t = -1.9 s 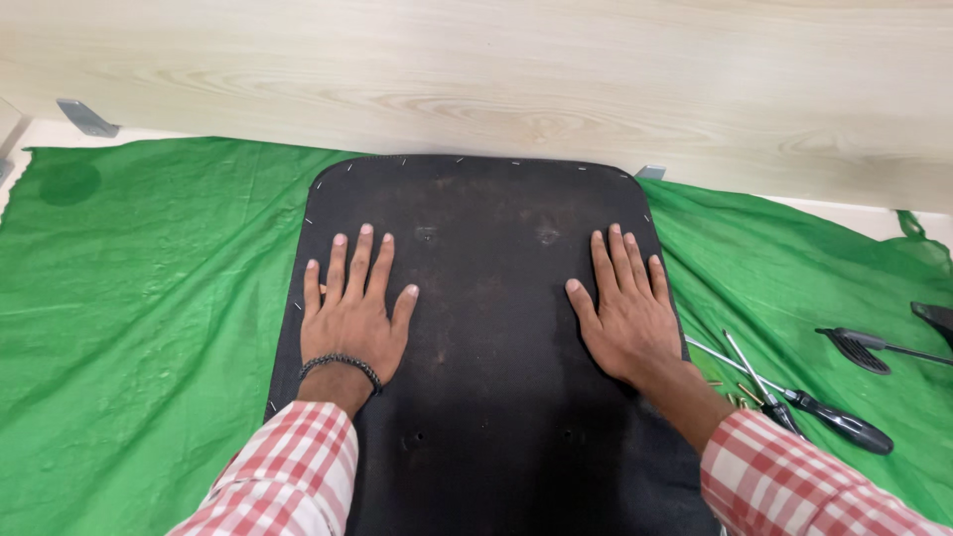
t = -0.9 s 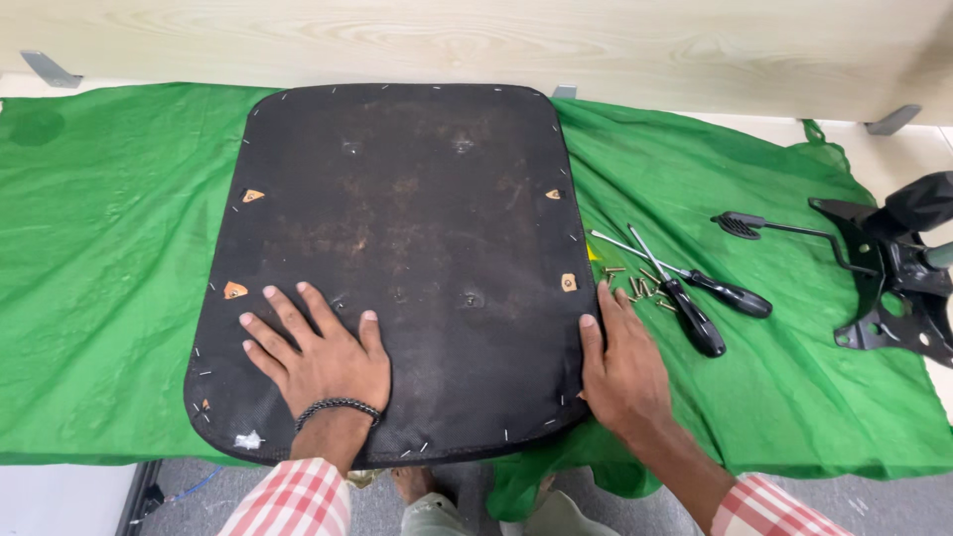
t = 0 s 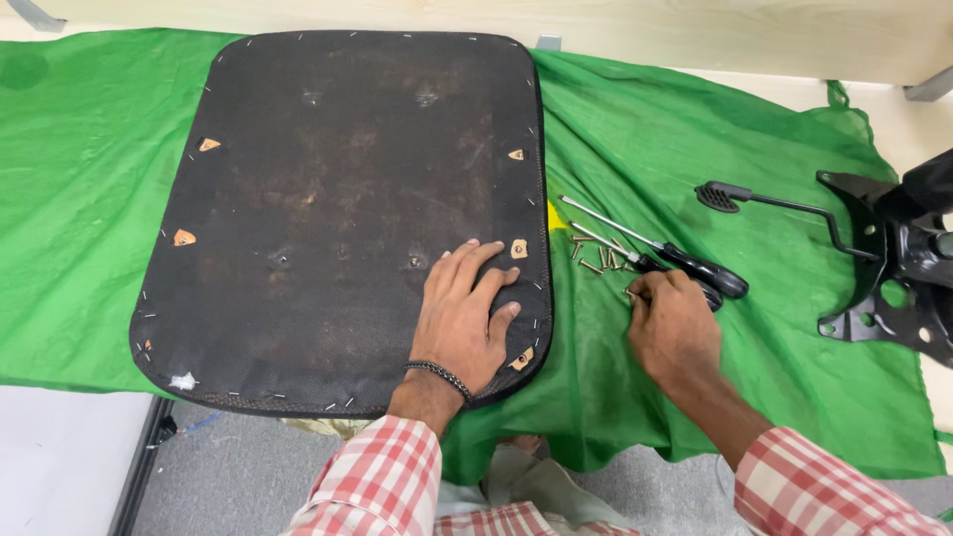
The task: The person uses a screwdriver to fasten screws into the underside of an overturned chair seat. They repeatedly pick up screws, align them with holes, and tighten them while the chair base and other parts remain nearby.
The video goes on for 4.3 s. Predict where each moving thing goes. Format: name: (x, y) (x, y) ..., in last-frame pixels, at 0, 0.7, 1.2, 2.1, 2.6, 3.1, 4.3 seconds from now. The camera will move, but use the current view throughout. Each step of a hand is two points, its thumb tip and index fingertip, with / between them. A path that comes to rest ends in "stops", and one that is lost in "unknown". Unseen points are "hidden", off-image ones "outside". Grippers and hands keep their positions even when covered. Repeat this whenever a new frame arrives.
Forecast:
black-handled screwdriver: (643, 264) (643, 264) (643, 264) (655, 275) (617, 240) (607, 197) (612, 124)
small metal screw: (628, 293) (552, 250) (524, 212) (521, 147) (520, 141) (529, 145) (533, 139)
left hand: (514, 309)/(510, 277) (523, 288)/(521, 256) (523, 238)/(523, 223) (518, 149)/(521, 132) (522, 152)/(522, 136) (529, 154)/(536, 140) (542, 152)/(537, 147)
right hand: (636, 301)/(638, 293) (546, 264)/(549, 242) (528, 224)/(538, 215) (654, 293)/(675, 268) (610, 249)/(628, 229) (603, 209)/(635, 191) (598, 127)/(646, 92)

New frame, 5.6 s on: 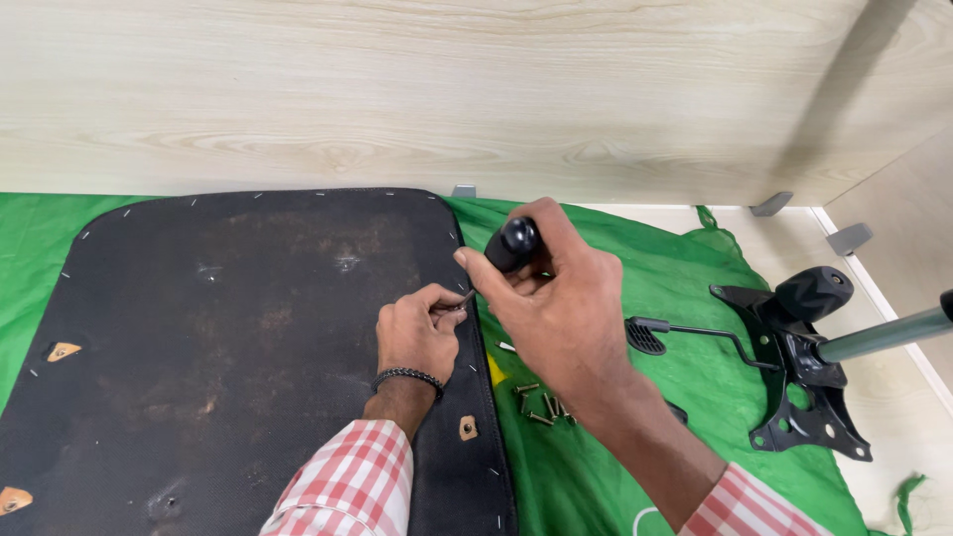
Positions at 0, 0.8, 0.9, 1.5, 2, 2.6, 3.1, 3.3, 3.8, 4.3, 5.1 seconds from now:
right hand: (466, 260)/(508, 250) (492, 273)/(504, 210) (499, 286)/(505, 218) (469, 267)/(511, 233) (480, 275)/(486, 200) (471, 276)/(490, 231) (489, 271)/(501, 234) (467, 276)/(496, 239) (462, 268)/(504, 249) (452, 267)/(494, 272) (475, 268)/(486, 248)

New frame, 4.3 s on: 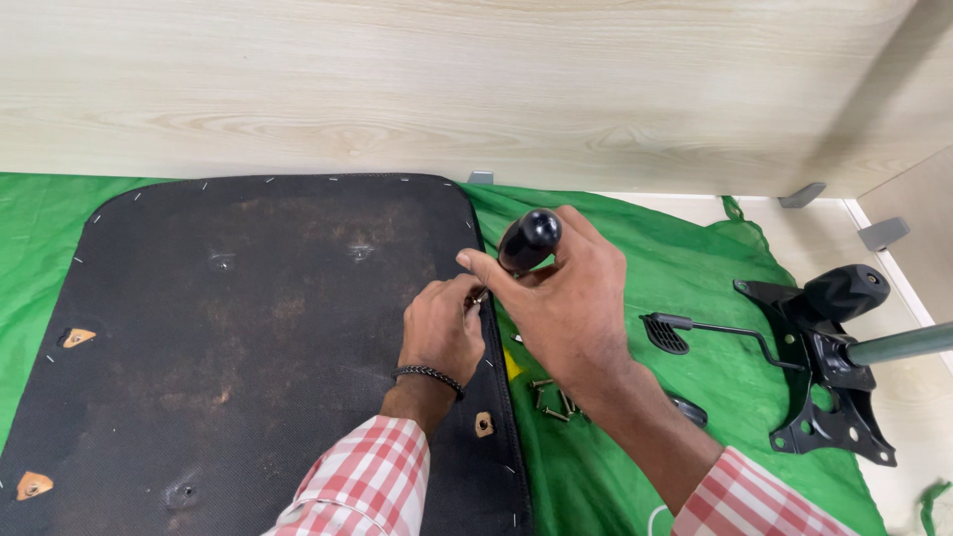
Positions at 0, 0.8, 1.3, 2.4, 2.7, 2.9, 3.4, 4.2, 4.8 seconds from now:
black-handled screwdriver: (521, 249) (527, 230) (533, 248) (519, 237) (504, 240) (514, 231) (509, 223) (513, 227) (512, 232)
left hand: (476, 307)/(479, 287) (475, 300)/(483, 285) (477, 295)/(482, 285) (471, 300)/(485, 284) (493, 297)/(484, 281) (482, 295)/(482, 286) (482, 299)/(481, 294) (468, 303)/(479, 286) (479, 296)/(479, 290)
right hand: (468, 260)/(512, 266) (492, 261)/(504, 241) (479, 268)/(504, 251) (492, 275)/(484, 230) (472, 277)/(488, 258) (471, 269)/(499, 255) (487, 268)/(481, 235) (480, 266)/(475, 236) (471, 270)/(488, 248)

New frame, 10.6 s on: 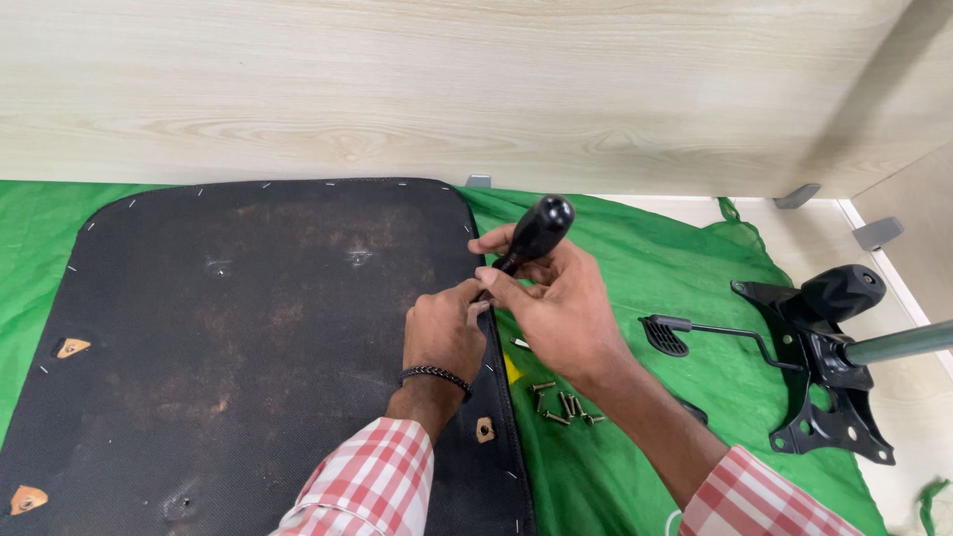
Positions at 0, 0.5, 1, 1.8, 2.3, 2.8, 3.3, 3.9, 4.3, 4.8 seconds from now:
black-handled screwdriver: (530, 241) (508, 241) (520, 256) (502, 247) (531, 243) (501, 228) (510, 236) (505, 243) (504, 229) (501, 237)
right hand: (483, 272)/(481, 244) (475, 283)/(492, 248) (477, 292)/(468, 260) (473, 286)/(468, 254) (484, 282)/(487, 258) (475, 278)/(477, 247) (474, 277)/(470, 255) (475, 285)/(481, 252) (476, 276)/(482, 243) (470, 277)/(465, 241)

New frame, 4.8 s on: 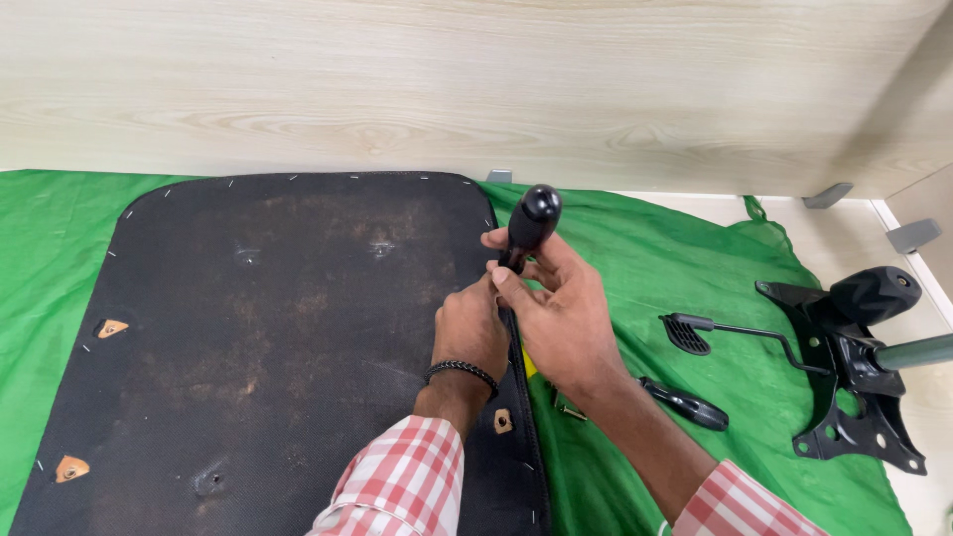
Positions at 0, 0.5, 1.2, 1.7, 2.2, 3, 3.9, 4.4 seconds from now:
right hand: (495, 272)/(491, 236) (487, 272)/(509, 258) (492, 266)/(522, 242) (500, 264)/(519, 240) (504, 266)/(500, 233) (497, 266)/(506, 237) (495, 274)/(506, 253) (497, 271)/(503, 249)

